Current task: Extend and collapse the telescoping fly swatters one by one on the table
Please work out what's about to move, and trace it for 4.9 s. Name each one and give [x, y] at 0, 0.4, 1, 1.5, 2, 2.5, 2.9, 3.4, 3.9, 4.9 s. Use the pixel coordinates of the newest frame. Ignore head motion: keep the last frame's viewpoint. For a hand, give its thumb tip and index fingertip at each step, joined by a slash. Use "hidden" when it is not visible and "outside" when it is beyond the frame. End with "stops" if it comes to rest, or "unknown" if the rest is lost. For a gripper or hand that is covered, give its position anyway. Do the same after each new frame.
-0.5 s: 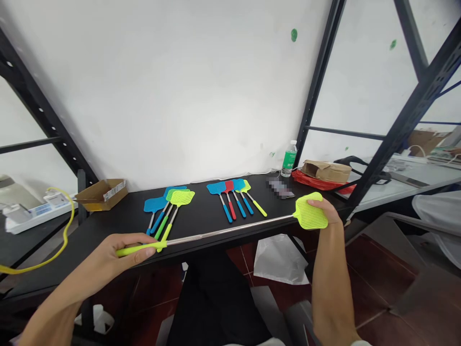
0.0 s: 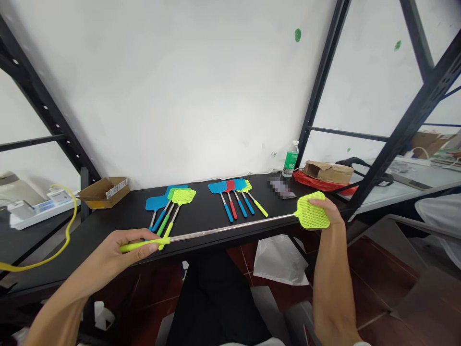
yellow telescoping fly swatter: [227, 228] [234, 224] [236, 225] [236, 226] [210, 195] [219, 198] stops
yellow telescoping fly swatter: [176, 212] [176, 212] [176, 212] [176, 212] [176, 212] [176, 212] [180, 210] [183, 211] [208, 202] [224, 221]
left hand: [158, 248]/[158, 249] [183, 244]/[185, 245] [199, 244]/[202, 250] [203, 239]/[209, 232] [208, 215]/[209, 207] [237, 218]/[227, 210] [197, 221]/[185, 214] [171, 229]/[168, 227] [191, 226]/[191, 222] [215, 234]/[220, 250]
right hand: [307, 200]/[305, 200] [288, 198]/[284, 198] [271, 201]/[267, 202] [263, 205]/[255, 204] [287, 191]/[280, 189] [291, 190]/[283, 188] [292, 189]/[285, 188] [262, 197]/[260, 200] [254, 199]/[248, 201] [230, 204]/[224, 215]

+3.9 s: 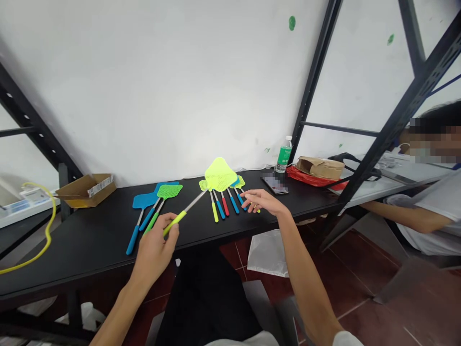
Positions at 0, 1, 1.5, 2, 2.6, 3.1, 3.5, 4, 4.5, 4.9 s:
yellow telescoping fly swatter: [197, 199] [214, 219] [210, 217] [213, 209] [211, 206] [214, 207] [212, 206] [215, 210] [225, 208] [220, 209]
left hand: [178, 226]/[178, 220] [202, 233]/[208, 250] [202, 234]/[199, 249] [182, 235]/[181, 238] [170, 233]/[169, 233] [179, 234]/[179, 236] [176, 234]/[173, 235] [190, 236]/[186, 242] [189, 239]/[180, 257] [177, 238]/[165, 258]
right hand: [245, 196]/[240, 198] [218, 202]/[213, 213] [217, 195]/[213, 207] [241, 182]/[238, 189] [249, 178]/[239, 184] [236, 183]/[228, 191] [231, 186]/[224, 194] [237, 182]/[232, 194] [256, 174]/[251, 186] [255, 176]/[251, 187]

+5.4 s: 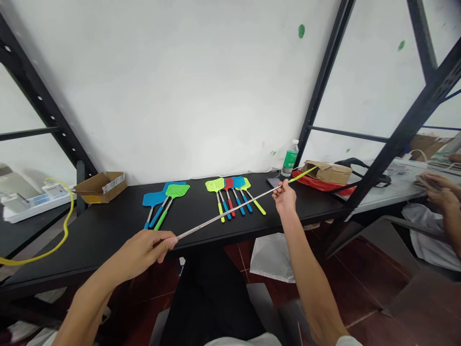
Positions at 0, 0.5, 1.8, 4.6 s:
yellow telescoping fly swatter: [232, 210] [234, 212] [242, 209] [236, 208]
left hand: [177, 240]/[163, 257] [161, 242]/[142, 256] [173, 232]/[170, 234] [154, 222]/[153, 227]
right hand: [286, 175]/[280, 185] [305, 180]/[297, 186] [314, 180]/[308, 189] [316, 179]/[307, 187]

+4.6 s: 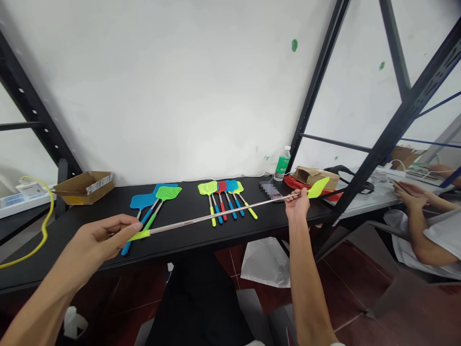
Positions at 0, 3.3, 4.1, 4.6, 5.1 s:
yellow telescoping fly swatter: [227, 212] [199, 221] [205, 223] [201, 223] [203, 209]
right hand: [305, 185]/[297, 192] [269, 204]/[264, 200] [233, 212]/[226, 210] [227, 214]/[220, 213] [238, 200]/[235, 199]

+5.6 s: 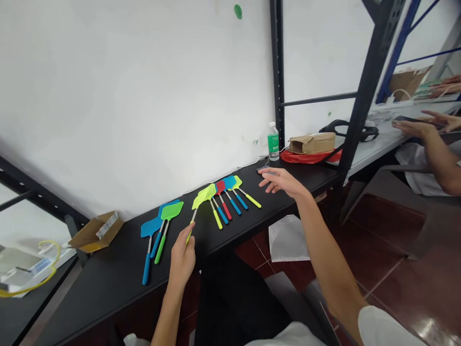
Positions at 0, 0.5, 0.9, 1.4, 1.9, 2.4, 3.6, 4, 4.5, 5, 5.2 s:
yellow telescoping fly swatter: [194, 213] [203, 208] stops
green telescoping fly swatter: [166, 228] [166, 228] [167, 225] [171, 230] [176, 214] [210, 212] [205, 227] [203, 234] [206, 230] [206, 217] [209, 214]
left hand: [192, 235]/[195, 223] [211, 222]/[215, 213] [181, 234]/[178, 228] [162, 256]/[161, 258] [152, 244]/[164, 244] [190, 246]/[189, 245] [195, 247]/[200, 255] [194, 244]/[201, 255] [195, 243]/[203, 254] [180, 246]/[180, 243] [178, 244]/[179, 241]
right hand: [261, 174]/[258, 173] [258, 176]/[255, 176] [254, 179]/[251, 179] [253, 182]/[251, 181] [234, 195]/[234, 195] [216, 199]/[208, 201] [195, 222]/[197, 230] [196, 220]/[198, 230] [202, 213]/[203, 222] [217, 197]/[218, 205] [221, 193]/[221, 199]

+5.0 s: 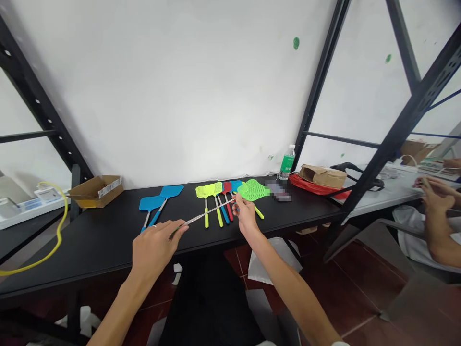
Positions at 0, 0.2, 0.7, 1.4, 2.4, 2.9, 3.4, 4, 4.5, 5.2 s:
green telescoping fly swatter: [212, 210] [216, 208] [217, 210] [218, 212] [222, 208] [222, 205] [222, 204] [209, 209] [205, 211] [205, 217]
left hand: [187, 228]/[185, 225] [186, 226]/[185, 223] [189, 226]/[188, 223] [193, 228]/[193, 232] [189, 228]/[187, 227] [176, 225]/[176, 225] [177, 224]/[178, 219] [170, 214]/[170, 238] [178, 221]/[177, 226] [185, 222]/[175, 249]
right hand: [234, 194]/[230, 201] [239, 191]/[235, 198] [230, 196]/[221, 206] [234, 195]/[227, 206] [243, 189]/[238, 199] [257, 183]/[251, 193] [261, 182]/[255, 192] [254, 183]/[249, 193] [248, 187]/[241, 194] [250, 186]/[244, 197]

